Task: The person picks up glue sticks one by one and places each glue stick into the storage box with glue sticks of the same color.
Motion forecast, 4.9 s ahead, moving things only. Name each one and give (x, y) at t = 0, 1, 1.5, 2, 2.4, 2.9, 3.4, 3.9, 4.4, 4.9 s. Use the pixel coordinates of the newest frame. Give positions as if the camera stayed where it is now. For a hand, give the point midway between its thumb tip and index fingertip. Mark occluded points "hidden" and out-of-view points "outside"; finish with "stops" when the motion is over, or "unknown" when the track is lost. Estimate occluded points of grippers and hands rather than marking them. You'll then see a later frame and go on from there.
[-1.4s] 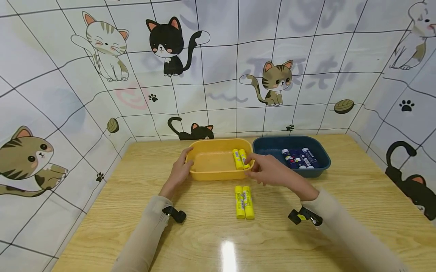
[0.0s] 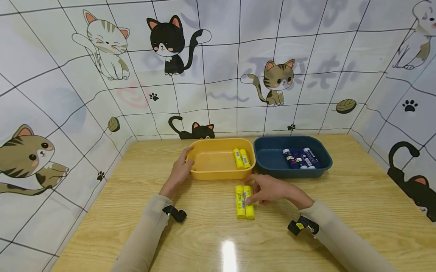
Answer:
yellow glue stick: (249, 202) (250, 201) (251, 198) (252, 195) (253, 194) (253, 191) (253, 185) (248, 174) (239, 154) (233, 148)
right hand: (248, 193) (250, 194) (251, 193) (252, 192) (252, 190) (252, 187) (253, 181) (248, 169) (239, 150) (234, 144)

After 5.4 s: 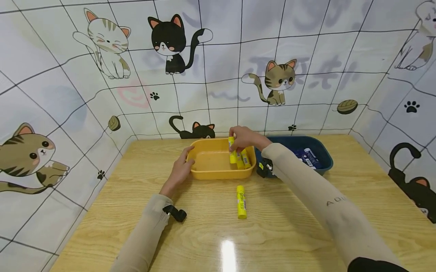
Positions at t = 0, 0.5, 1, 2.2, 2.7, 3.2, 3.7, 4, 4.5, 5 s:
yellow glue stick: (232, 150) (231, 154) (232, 157) stops
right hand: (232, 145) (231, 150) (233, 152) (234, 151) (230, 151) (232, 165) (240, 183) (241, 185) (241, 190) (241, 195)

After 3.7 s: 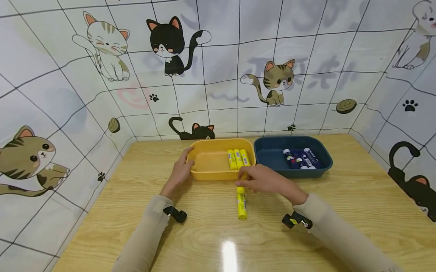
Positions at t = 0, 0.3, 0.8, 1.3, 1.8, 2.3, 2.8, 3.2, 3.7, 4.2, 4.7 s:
yellow glue stick: (242, 202) (242, 202) (242, 202) (242, 202) (241, 202) (240, 200) (240, 197) (239, 196) (239, 191) (238, 183) (234, 164)
right hand: (240, 184) (240, 185) (240, 190) (241, 195) (242, 197) (240, 195) (239, 193) (238, 192) (240, 187) (238, 179) (234, 158)

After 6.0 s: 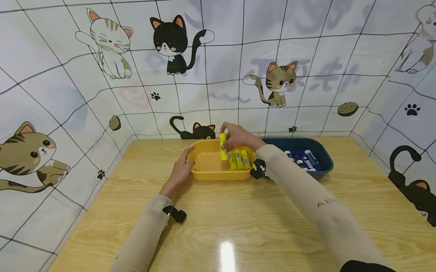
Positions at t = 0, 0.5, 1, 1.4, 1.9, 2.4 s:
yellow glue stick: (224, 147) (226, 155) (226, 158) stops
right hand: (223, 141) (225, 149) (226, 152) stops

